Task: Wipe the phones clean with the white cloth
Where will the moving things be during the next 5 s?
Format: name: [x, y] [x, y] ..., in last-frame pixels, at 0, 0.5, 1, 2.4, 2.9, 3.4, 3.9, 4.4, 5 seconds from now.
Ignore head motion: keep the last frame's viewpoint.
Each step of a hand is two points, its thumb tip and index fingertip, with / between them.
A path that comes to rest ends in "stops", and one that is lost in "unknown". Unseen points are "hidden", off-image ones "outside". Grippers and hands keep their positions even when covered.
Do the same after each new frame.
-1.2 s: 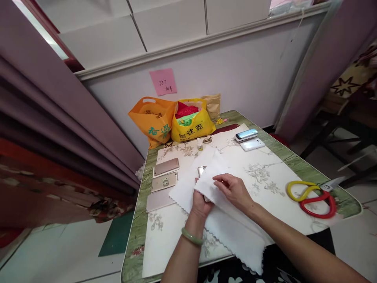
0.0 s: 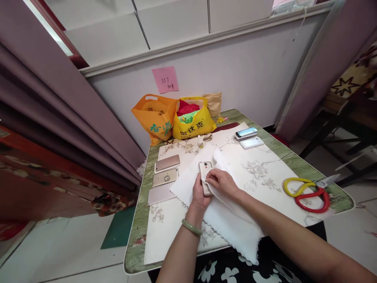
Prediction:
white cleaning cloth: [224, 211] [221, 198] [220, 194] hidden [227, 197] stops
small white and yellow spray bottle: [200, 142] [200, 142] [200, 142] [200, 142] [200, 142] [203, 146] [227, 176] [223, 180] [221, 180]
right hand: [209, 179]/[208, 181] [225, 159]/[224, 161] [238, 158]/[235, 158] unknown

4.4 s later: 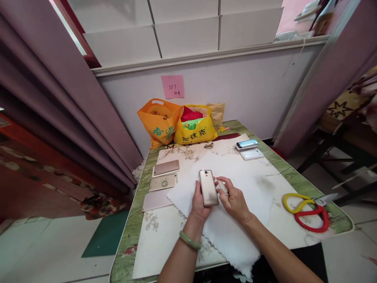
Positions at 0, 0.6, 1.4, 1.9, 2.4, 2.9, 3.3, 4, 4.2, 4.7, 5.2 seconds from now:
white cleaning cloth: [227, 216] [227, 216] [227, 216] [227, 216] [227, 216] [227, 216] [228, 204] [221, 216] [220, 217] stops
small white and yellow spray bottle: [223, 189] [222, 190] [221, 171] [197, 146] stops
right hand: [221, 192]/[217, 180] [220, 192]/[216, 180] [221, 168]/[218, 161] [196, 148]/[198, 144] [211, 146]/[213, 140] [271, 170]/[275, 171] [267, 178]/[271, 180] [219, 184]/[216, 181] [214, 191]/[210, 190] [209, 189]/[209, 190] [211, 191]/[212, 192]

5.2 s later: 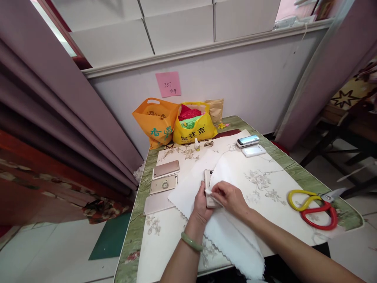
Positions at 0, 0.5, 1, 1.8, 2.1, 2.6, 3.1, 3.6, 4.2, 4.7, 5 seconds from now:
gold smartphone: [210, 188] [212, 190] [213, 194] [216, 194] [216, 194] [216, 195] [215, 196] [216, 192] [211, 186] [212, 187] [214, 189]
white cleaning cloth: [222, 220] [225, 219] [227, 217] [229, 218] [230, 219] [229, 220] [229, 219] [229, 219] [228, 214] stops
left hand: [206, 181]/[215, 181] [206, 181]/[214, 181] [209, 181]/[216, 182] [212, 181]/[220, 184] [212, 181]/[220, 184] [214, 182]/[221, 185] [212, 182]/[218, 184] [212, 181]/[220, 182] [205, 179]/[213, 176] [206, 179]/[216, 177] [209, 180]/[218, 180]
right hand: [213, 192]/[214, 193] [214, 173]/[216, 175] [216, 177]/[219, 179] [220, 180]/[222, 183] [221, 176]/[223, 179] [220, 177]/[223, 179] [218, 182]/[221, 184] [222, 176]/[225, 178] [228, 180]/[221, 179] [217, 187]/[218, 188] [219, 181]/[220, 182]

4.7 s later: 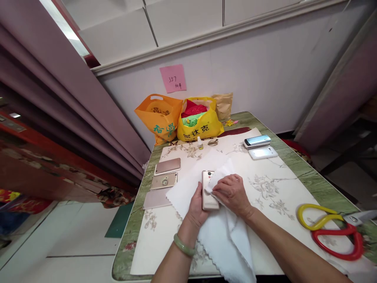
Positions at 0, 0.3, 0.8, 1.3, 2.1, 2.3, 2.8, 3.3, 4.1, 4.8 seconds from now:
gold smartphone: [209, 190] [211, 193] [212, 194] [213, 196] [211, 203] [214, 198] [209, 201] [212, 201] [212, 196] [203, 187]
left hand: [203, 182]/[215, 180] [206, 183]/[217, 184] [208, 183]/[218, 186] [209, 184]/[219, 187] [212, 187]/[216, 192] [213, 186]/[220, 191] [207, 183]/[218, 188] [207, 182]/[219, 188] [209, 186]/[216, 188] [196, 181]/[209, 179]
right hand: [213, 192]/[214, 193] [216, 185]/[218, 187] [218, 182]/[221, 184] [222, 179]/[223, 181] [212, 192]/[211, 191] [222, 175]/[223, 176] [209, 199]/[205, 198] [215, 187]/[210, 183] [224, 177]/[221, 172] [214, 204]/[209, 200]

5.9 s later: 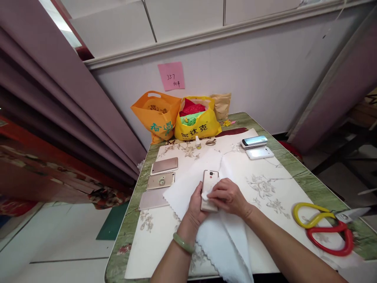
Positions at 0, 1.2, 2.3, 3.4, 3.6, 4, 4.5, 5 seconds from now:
gold smartphone: [210, 189] [208, 190] [215, 182] [216, 182] [215, 184] [212, 178] [212, 174] [212, 175]
white cleaning cloth: [220, 224] [218, 226] [220, 211] [220, 206] [218, 207] [211, 197] [214, 193] [214, 199]
left hand: [204, 181]/[214, 181] [203, 182]/[211, 179] [211, 175]/[219, 171] [215, 174]/[224, 173] [214, 174]/[225, 173] [211, 168]/[222, 167] [212, 167]/[220, 165] [212, 168]/[219, 166]
right hand: [211, 198]/[209, 197] [219, 190]/[218, 190] [219, 194]/[213, 176] [217, 149]/[219, 147] [209, 153]/[211, 149] [207, 141]/[208, 141] [224, 195]/[233, 196] [237, 209]/[237, 213]

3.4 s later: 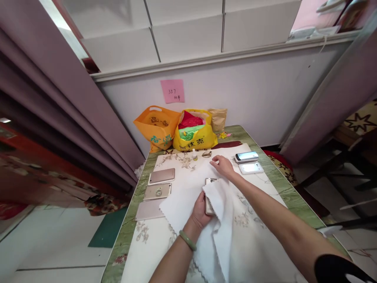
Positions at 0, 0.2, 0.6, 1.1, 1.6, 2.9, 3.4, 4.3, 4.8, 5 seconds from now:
gold smartphone: [210, 197] [209, 199] [206, 193] [207, 189] [207, 190] [209, 189] [206, 192] [209, 191] stops
white cleaning cloth: [213, 220] [211, 220] [205, 211] [208, 209] [208, 213] [210, 220] [207, 214] [208, 219] stops
left hand: [209, 189]/[218, 188] [209, 189]/[219, 188] [206, 183]/[216, 182] [207, 182]/[215, 180] [207, 183]/[214, 181] [206, 183]/[213, 182] [208, 184]/[216, 185] stops
right hand: [213, 164]/[214, 162] [205, 167]/[207, 163] [204, 155]/[205, 155] [217, 211]/[225, 212] [228, 224]/[228, 228] [213, 195]/[212, 195] [213, 178]/[213, 177] [219, 210]/[209, 200] [215, 204]/[209, 191] [216, 214]/[209, 199]

